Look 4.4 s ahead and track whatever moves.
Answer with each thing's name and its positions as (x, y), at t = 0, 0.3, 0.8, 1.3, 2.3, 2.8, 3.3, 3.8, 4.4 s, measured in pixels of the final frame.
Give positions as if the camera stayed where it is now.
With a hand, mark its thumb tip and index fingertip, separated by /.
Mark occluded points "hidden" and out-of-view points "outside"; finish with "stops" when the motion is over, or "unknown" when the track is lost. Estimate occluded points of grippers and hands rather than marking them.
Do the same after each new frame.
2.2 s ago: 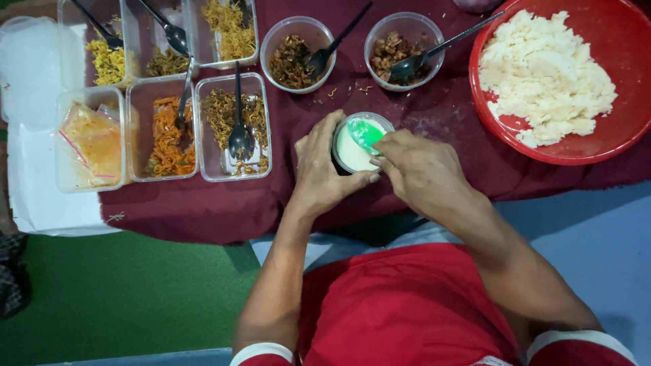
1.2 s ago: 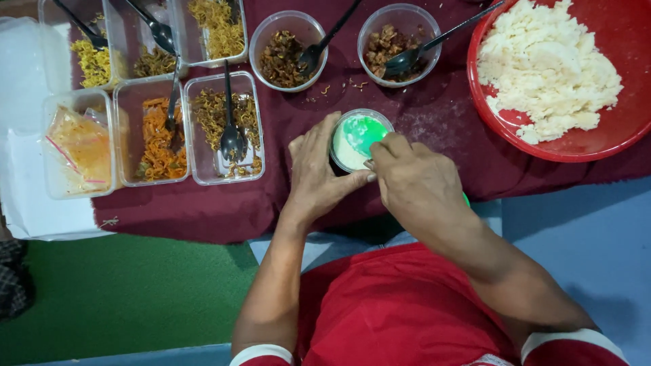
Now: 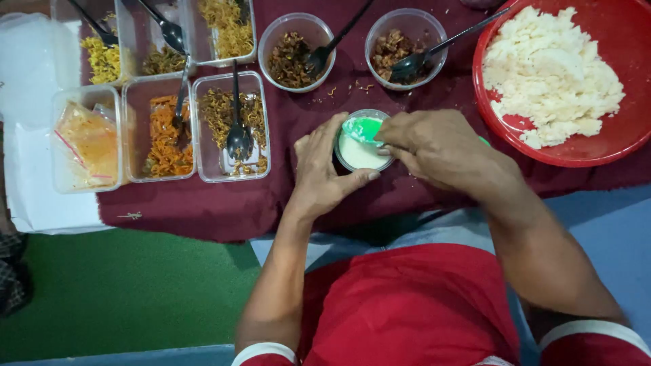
green plastic rice paddle: (368, 130) (369, 140) (381, 139) (372, 138) (366, 133) (372, 144) (377, 143) (374, 141) (369, 136)
right hand: (380, 150)/(389, 151) (382, 163)/(377, 159) (384, 168)/(383, 151) (382, 170)/(380, 165) (383, 149)/(378, 146) (377, 170)/(373, 158) (385, 171)/(380, 164) (383, 172)/(384, 166) (386, 161)/(391, 163)

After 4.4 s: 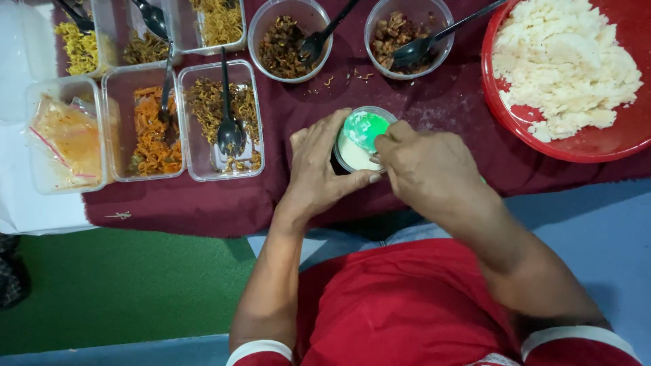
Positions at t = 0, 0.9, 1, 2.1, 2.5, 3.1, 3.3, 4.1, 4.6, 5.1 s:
left hand: (379, 182)/(349, 112) (382, 188)/(344, 110) (383, 190)/(346, 111) (379, 180)/(347, 111) (379, 181)/(346, 111) (378, 174)/(321, 116) (357, 189)/(323, 157) (315, 185)/(298, 155) (380, 211)/(331, 120) (377, 205)/(331, 124)
right hand: (388, 157)/(393, 159) (379, 165)/(375, 156) (374, 167)/(370, 156) (387, 160)/(391, 160) (377, 149)/(384, 149) (378, 152)/(381, 150) (378, 154)/(377, 150) (373, 160)/(371, 151) stops

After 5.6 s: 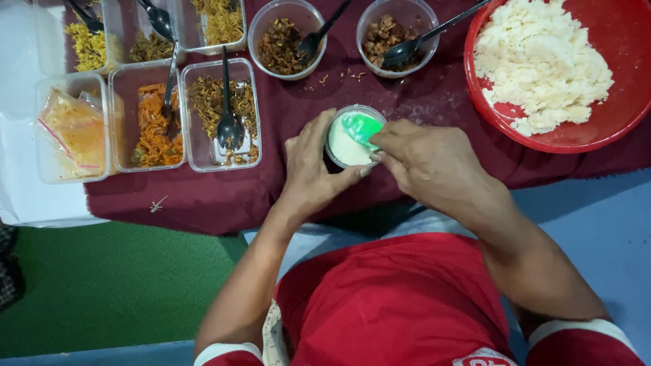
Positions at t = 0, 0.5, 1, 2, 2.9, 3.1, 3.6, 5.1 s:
right hand: (375, 155)/(371, 149) (374, 144)/(378, 150) (372, 148)/(379, 148) (383, 153)/(373, 142) (391, 147)/(383, 151) (387, 146)/(382, 147) (376, 162)/(370, 150) (390, 146)/(390, 148)

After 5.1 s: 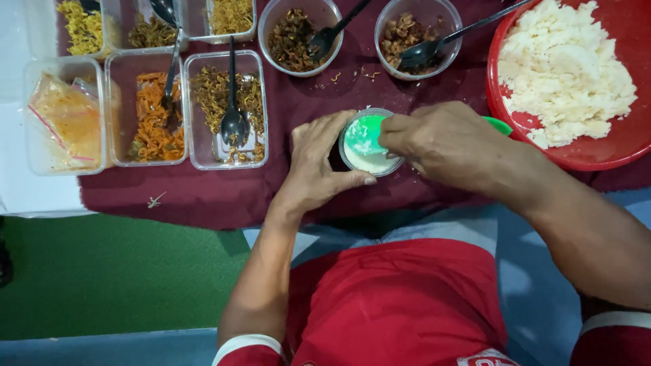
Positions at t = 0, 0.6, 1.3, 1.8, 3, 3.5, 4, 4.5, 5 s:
green plastic rice paddle: (370, 133) (377, 132) (379, 152) (379, 148) (373, 136) (371, 136) (369, 134) (380, 131) (387, 149)
right hand: (403, 152)/(404, 155) (389, 161)/(383, 153) (393, 174)/(383, 162) (389, 174)/(384, 162) (391, 167)/(388, 161) (395, 165)/(388, 159) (400, 154)/(390, 145) (390, 159)/(382, 143) (394, 172)/(389, 160)

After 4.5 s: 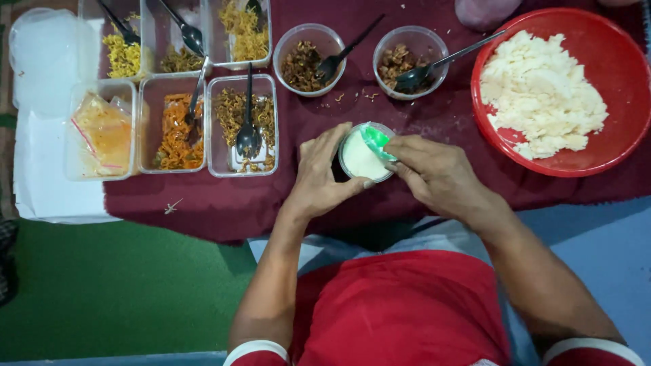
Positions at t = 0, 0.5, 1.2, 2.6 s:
green plastic rice paddle: (378, 142) (384, 157) (374, 146) (363, 138)
right hand: (388, 167)/(380, 152) (392, 177)/(386, 166) (395, 166)/(386, 164) (397, 154)/(393, 150)

